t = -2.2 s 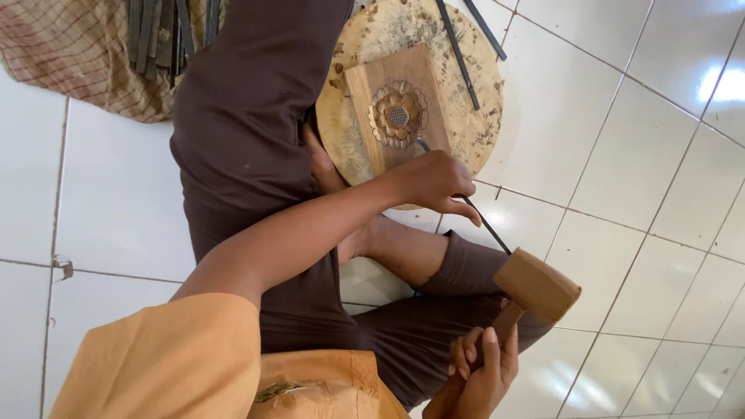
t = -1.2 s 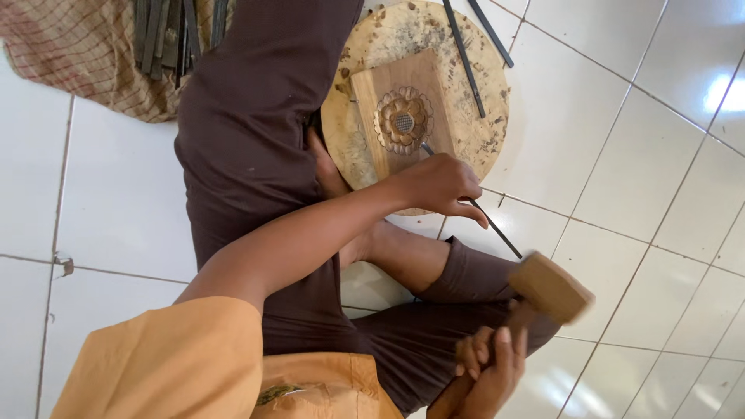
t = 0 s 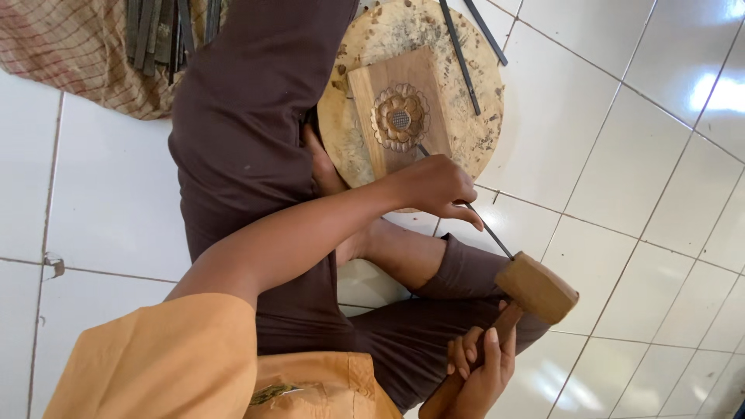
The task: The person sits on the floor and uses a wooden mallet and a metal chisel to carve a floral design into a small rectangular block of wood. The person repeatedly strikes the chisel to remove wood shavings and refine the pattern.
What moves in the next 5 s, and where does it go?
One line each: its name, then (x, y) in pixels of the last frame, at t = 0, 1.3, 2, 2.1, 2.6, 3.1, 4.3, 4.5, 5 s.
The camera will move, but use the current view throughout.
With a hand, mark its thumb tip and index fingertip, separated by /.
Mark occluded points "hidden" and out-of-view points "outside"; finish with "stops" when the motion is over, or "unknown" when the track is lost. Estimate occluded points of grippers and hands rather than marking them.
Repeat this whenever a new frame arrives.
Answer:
wooden mallet: (523, 301) (532, 307) (520, 301) (525, 305) (525, 309) (525, 304) (557, 305) (575, 287) (568, 276)
thin metal chisel: (467, 204) (464, 203) (462, 198) (462, 197) (458, 208) (482, 191) (489, 187) stops
left hand: (480, 230)/(444, 199) (482, 229)/(445, 198) (476, 226)/(439, 194) (477, 223)/(439, 193) (470, 235)/(438, 204) (497, 210)/(464, 189) (499, 204)/(476, 188) (500, 202)/(478, 186) (500, 196)/(475, 184)
right hand: (493, 331)/(502, 301) (498, 334)/(507, 306) (491, 333)/(504, 301) (492, 331)/(506, 296) (503, 334)/(509, 305) (501, 330)/(508, 300) (523, 326)/(538, 296) (536, 314)/(548, 283) (538, 307)/(557, 275)

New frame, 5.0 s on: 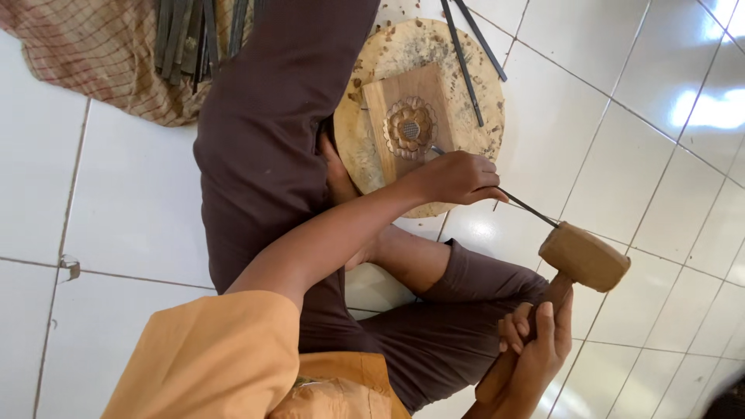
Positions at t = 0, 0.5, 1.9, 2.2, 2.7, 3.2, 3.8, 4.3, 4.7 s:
wooden mallet: (570, 272) (563, 268) (567, 240) (591, 254) (563, 243) (573, 260) (573, 256) (575, 253) (577, 248)
right hand: (543, 303)/(560, 272) (545, 298)/(564, 266) (556, 271)/(568, 237) (560, 275)/(569, 247) (549, 272)/(561, 243) (551, 282)/(565, 254) (548, 284)/(566, 259) (549, 280)/(566, 257) (550, 275)/(564, 249)

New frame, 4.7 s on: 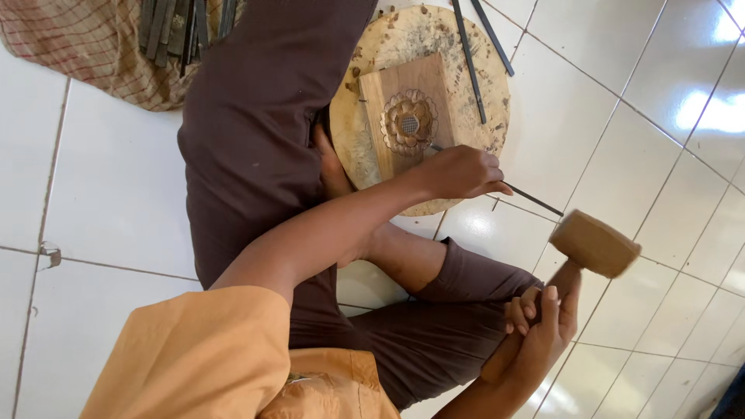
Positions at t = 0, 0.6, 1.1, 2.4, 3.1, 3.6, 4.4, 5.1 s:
wooden mallet: (580, 258) (563, 261) (567, 265) (557, 269) (563, 270) (568, 276) (572, 276) (556, 282)
thin metal chisel: (497, 180) (496, 182) (491, 182) (483, 188) (490, 184) (486, 186) (493, 184) (485, 194)
left hand: (508, 194)/(479, 184) (505, 197)/(481, 186) (501, 195)/(473, 184) (494, 202)/(470, 190) (499, 200)/(474, 190) (497, 200)/(470, 189) (500, 197)/(477, 189) (495, 210)/(470, 198)
right hand: (549, 285)/(565, 258) (541, 289)/(556, 257) (541, 290)/(557, 258) (530, 299)/(549, 268) (536, 301)/(556, 269) (541, 303)/(565, 271) (541, 309)/(567, 281) (529, 311)/(541, 288)

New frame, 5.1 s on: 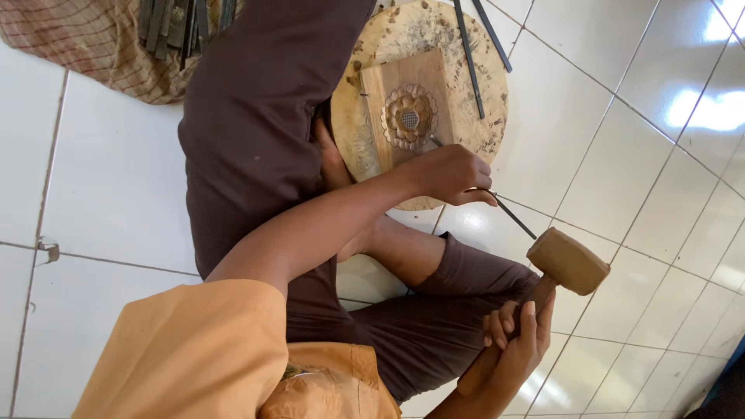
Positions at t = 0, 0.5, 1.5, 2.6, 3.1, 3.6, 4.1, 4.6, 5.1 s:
wooden mallet: (554, 275) (559, 271) (571, 281) (560, 266) (560, 273) (566, 269) (586, 279) (567, 275) (561, 277)
left hand: (494, 204)/(469, 192) (496, 203)/(469, 189) (494, 200)/(470, 187) (498, 193)/(470, 182) (501, 199)/(471, 188) (505, 194)/(473, 182) (504, 193)/(472, 184) (497, 196)/(466, 185) (501, 199)/(473, 185)
right hand: (528, 303)/(539, 281) (530, 300)/(554, 272) (541, 304)/(568, 273) (528, 299)/(561, 267) (527, 301)/(548, 273) (532, 300)/(557, 268) (539, 304)/(571, 268) (529, 306)/(552, 278) (528, 306)/(557, 278)

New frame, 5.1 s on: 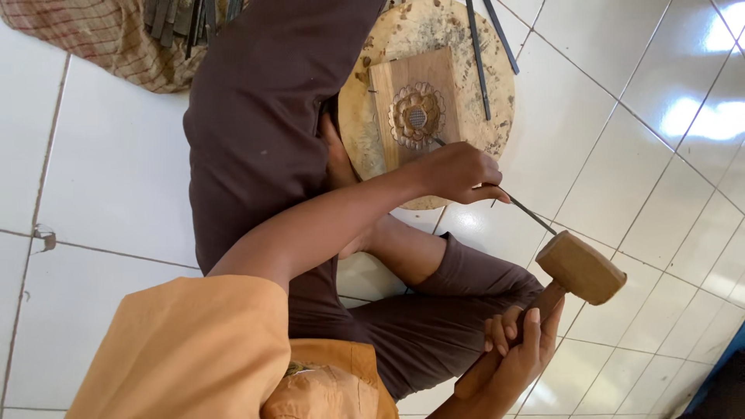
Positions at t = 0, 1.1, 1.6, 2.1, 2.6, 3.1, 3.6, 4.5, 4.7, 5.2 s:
wooden mallet: (565, 282) (562, 286) (560, 283) (542, 288) (561, 294) (547, 278) (416, 253) (432, 259) stops
thin metal chisel: (495, 186) (489, 191) (491, 189) (485, 188) (481, 192) (413, 34) (439, 42) outside outside (476, 30)
wood block with carved flower: (416, 113) (416, 113) (416, 113) (416, 113) (416, 113) (416, 113) (416, 113) (485, 100) (581, 108) (428, 121)
left hand: (506, 201)/(477, 186) (498, 210)/(472, 191) (500, 205)/(475, 189) (498, 205)/(473, 188) (491, 209)/(466, 192) (444, 59)/(425, 55) (456, 52)/(437, 50) outside/(433, 6) (460, 3)/(437, 20) (491, 42)/(466, 43)
right hand: (531, 310)/(559, 282) (527, 313)/(539, 296) (526, 309)/(544, 287) (508, 308)/(532, 288) (527, 314)/(536, 287) (503, 300)/(526, 277) (398, 294)/(414, 262) (504, 158)/(504, 124) (530, 160)/(551, 141) (394, 181)/(458, 135)

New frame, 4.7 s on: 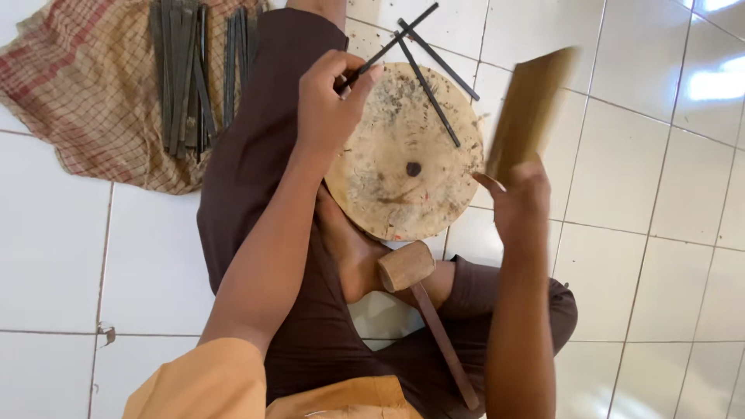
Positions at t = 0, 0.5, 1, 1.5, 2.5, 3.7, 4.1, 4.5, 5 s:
wooden mallet: (413, 280) (413, 280) (413, 280) (413, 280) (413, 280) (461, 289) (564, 307) (554, 300) (551, 294)
thin metal chisel: (372, 61) (397, 83) (371, 110) (368, 115) (368, 108) (421, 163) (475, 210) (480, 197) (482, 192)
wood block with carved flower: (530, 113) (401, 158) (398, 159) (401, 159) (396, 155) (387, 158) stops
left hand: (379, 68)/(369, 83) (409, 90)/(396, 94) (396, 152)/(376, 117) (385, 160)/(373, 127) (379, 139)/(379, 113) (423, 177)/(426, 156) (488, 220)/(471, 216) (492, 208)/(476, 200) (493, 202)/(475, 198)
right hand: (498, 168)/(513, 147) (384, 216)/(430, 162) (438, 290)/(449, 267) (377, 215)/(385, 182) (403, 335)/(447, 289) (441, 333)/(453, 314) (515, 334)/(513, 330) (519, 331)/(508, 327) (521, 327)/(509, 327)

